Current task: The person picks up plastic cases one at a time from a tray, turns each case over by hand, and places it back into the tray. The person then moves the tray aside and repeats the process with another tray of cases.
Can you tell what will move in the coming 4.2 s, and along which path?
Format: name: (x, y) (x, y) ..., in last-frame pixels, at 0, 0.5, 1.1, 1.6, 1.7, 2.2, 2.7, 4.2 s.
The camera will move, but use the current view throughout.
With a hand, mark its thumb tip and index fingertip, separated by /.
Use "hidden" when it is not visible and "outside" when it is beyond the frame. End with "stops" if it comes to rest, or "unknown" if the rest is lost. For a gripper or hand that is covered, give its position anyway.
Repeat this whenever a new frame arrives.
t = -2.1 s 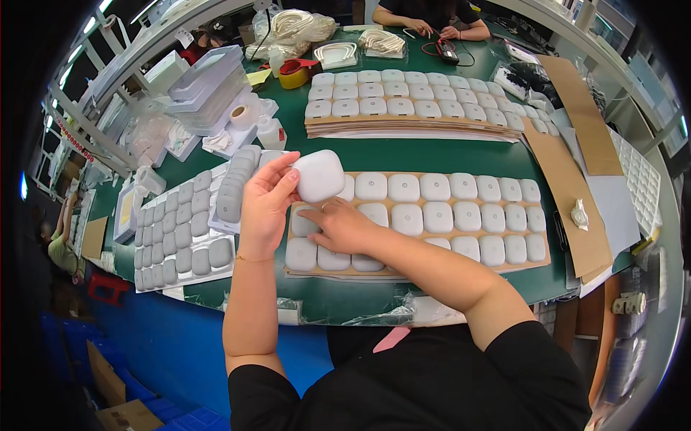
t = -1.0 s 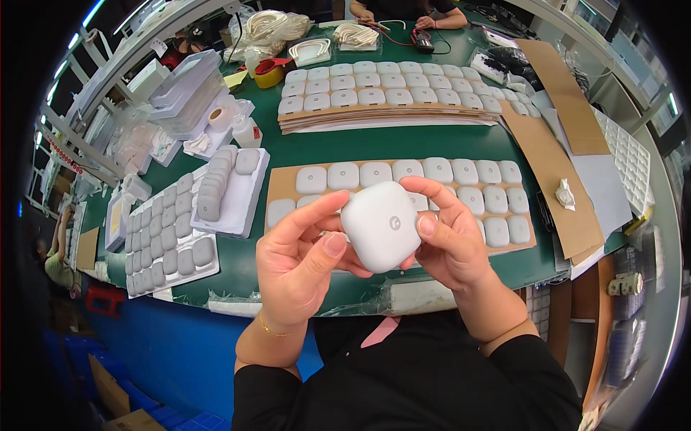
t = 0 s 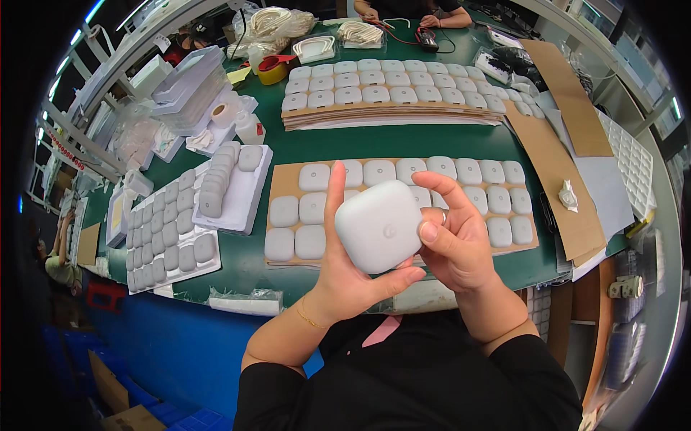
white rounded square plastic case: (379, 226) (389, 225) (381, 219) (393, 224) (395, 225) (381, 224) (388, 222) (352, 206)
left hand: (412, 268)/(336, 169) (310, 246)/(330, 226) (348, 226)/(377, 221) (387, 252)/(387, 238) (378, 253)/(386, 237) (333, 241)/(362, 217) (345, 241)/(366, 208) (332, 227)/(334, 194)
right hand: (426, 224)/(412, 177) (435, 227)/(424, 173) (415, 217)/(414, 179) (391, 151)/(377, 139) (394, 137)/(386, 127) (420, 172)/(410, 161) (424, 206)/(405, 184) (366, 241)/(358, 188)

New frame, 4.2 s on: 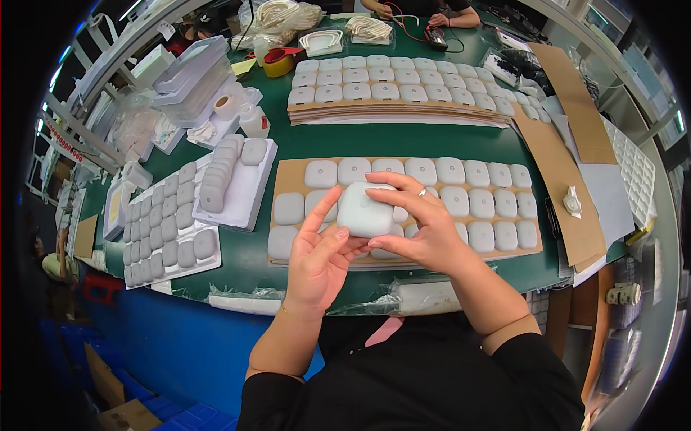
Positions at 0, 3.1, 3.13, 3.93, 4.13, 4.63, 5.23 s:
white rounded square plastic case: (365, 209) (293, 177) stops
white rounded square plastic case: (321, 173) (397, 214) (396, 215) (402, 231) (398, 229) (402, 225) (406, 234)
left hand: (342, 230)/(344, 195) (383, 223)/(375, 179) (380, 224)/(373, 181) (368, 228)/(380, 194) (367, 228)/(377, 194) (371, 230)/(376, 192) (414, 271)/(376, 194)
right hand: (377, 245)/(371, 190) (435, 210)/(422, 188) (436, 213)/(422, 190) (440, 247)/(434, 200) (431, 247)/(424, 208) (436, 229)/(429, 198) (424, 255)/(434, 198)

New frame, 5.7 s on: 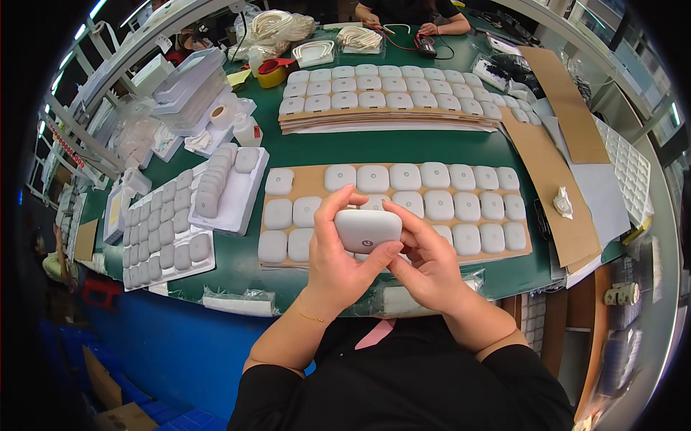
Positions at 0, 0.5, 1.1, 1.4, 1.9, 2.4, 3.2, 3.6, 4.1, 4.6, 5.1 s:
white rounded square plastic case: (368, 230) (364, 239) (373, 239) (370, 237) (360, 233) (366, 231) (313, 210) (327, 219) (310, 187) (306, 180) hidden
white rounded square plastic case: (340, 177) (340, 177) (340, 177) (340, 177) (340, 177) (340, 177) (340, 177) (340, 177) (346, 172) (353, 168) (368, 189)
left hand: (394, 243)/(351, 187) (349, 181)/(358, 199) (337, 229)/(297, 165) (385, 286)/(321, 189) (370, 274)/(318, 185) (370, 265)/(336, 188) (282, 231)/(317, 169) (266, 211)/(319, 166) (273, 184)/(304, 146) (310, 195)/(312, 166) (332, 185)/(332, 150)
right hand: (383, 258)/(385, 205) (372, 270)/(371, 243) (397, 252)/(379, 217) (397, 245)/(371, 220) (392, 258)/(375, 210) (389, 217)/(373, 194) (383, 163)/(376, 158) (343, 185)/(343, 162) (346, 189)/(340, 163) (363, 164)/(362, 146) (399, 190)/(387, 173)

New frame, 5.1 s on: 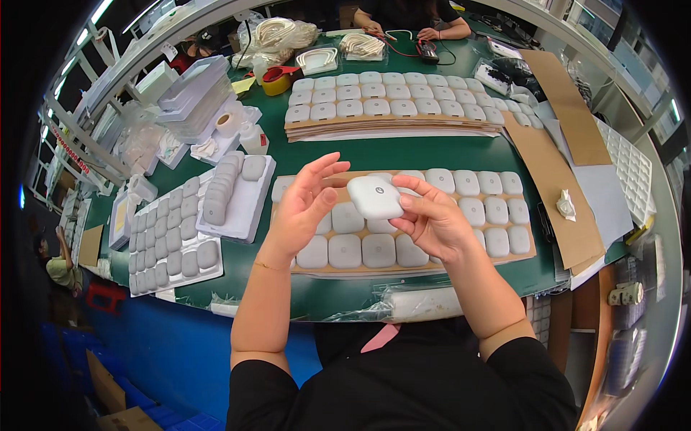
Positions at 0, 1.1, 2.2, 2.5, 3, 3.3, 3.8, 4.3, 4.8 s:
white rounded square plastic case: (376, 197) (379, 234) (367, 245) (373, 246) (373, 236) (354, 226) (334, 231) (347, 185) (345, 184)
white rounded square plastic case: (378, 186) (378, 186) (378, 186) (378, 186) (378, 186) (378, 186) (378, 186) (373, 184) (394, 176)
left hand: (340, 194)/(339, 159) (378, 269)/(346, 194) (344, 260)/(304, 199) (385, 288)/(306, 196) (378, 269)/(354, 196) (368, 263)/(351, 195) (268, 245)/(362, 195) (336, 209)/(350, 166) (345, 202)/(347, 171)
right hand: (405, 197)/(394, 181) (403, 261)/(405, 202) (390, 258)/(383, 244) (401, 238)/(376, 233) (405, 227)/(379, 228) (387, 205)/(372, 206) (382, 195)/(377, 169) (381, 195)/(371, 169) (403, 169)/(399, 154)

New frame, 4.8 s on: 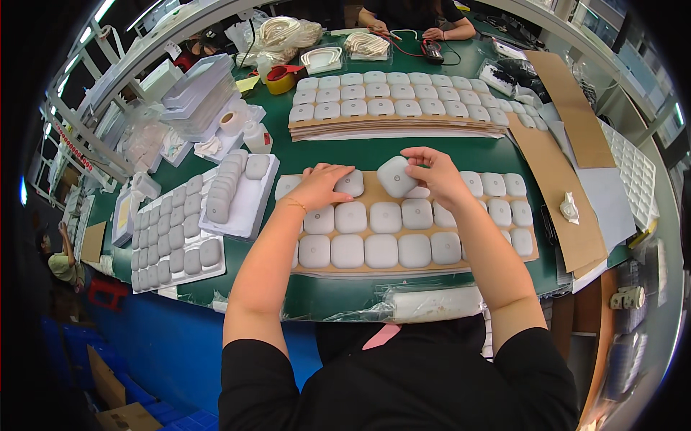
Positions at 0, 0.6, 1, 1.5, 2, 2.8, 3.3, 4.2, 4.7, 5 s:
white rounded square plastic case: (397, 177) (402, 208) (416, 246) (408, 258) (390, 257) (389, 260) (389, 251) (359, 224) (382, 184) (378, 179)
white rounded square plastic case: (418, 191) (418, 191) (418, 191) (418, 191) (418, 191) (418, 191) (418, 191) (418, 191) (417, 180) (437, 178)
left hand: (348, 202)/(351, 170) (392, 246)/(380, 173) (395, 282)/(369, 194) (369, 287)/(333, 197) (391, 304)/(343, 199) (395, 298)/(371, 218) (395, 288)/(359, 222) (297, 210)/(355, 168) (358, 200)/(375, 151) (381, 197)/(381, 165)
right hand: (407, 169)/(403, 154) (426, 196)/(410, 178) (437, 229)/(415, 198) (414, 274)/(429, 204) (414, 253)/(399, 205) (414, 246)/(388, 213) (415, 245)/(400, 208) (416, 196)/(412, 172) (417, 195)/(411, 169) (425, 180)/(417, 165)

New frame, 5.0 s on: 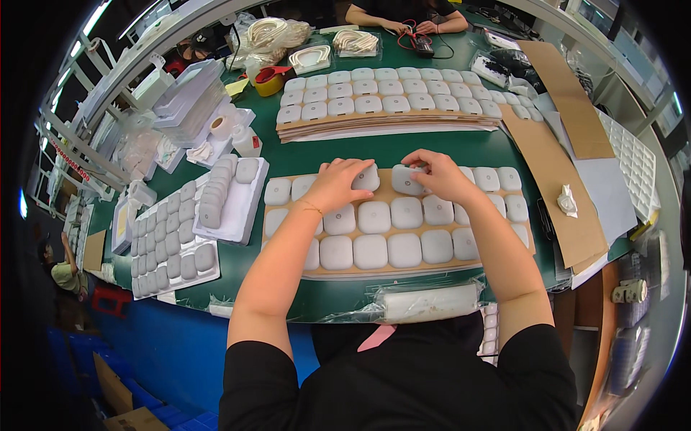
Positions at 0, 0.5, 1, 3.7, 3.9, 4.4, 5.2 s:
white rounded square plastic case: (408, 180) (413, 179) (351, 249) (306, 266) (300, 278) (309, 272) (344, 282)
left hand: (370, 196)/(370, 163) (369, 191)/(367, 163) (387, 260)/(358, 180) (405, 276)/(409, 249) (364, 258)/(334, 204) (349, 247)/(336, 198) (376, 260)/(370, 216)
right hand: (415, 177)/(406, 162) (430, 179)/(425, 161) (426, 218)/(411, 189) (417, 213)/(415, 183) (415, 225)/(423, 179) (400, 260)/(418, 192) (381, 228)/(371, 189)

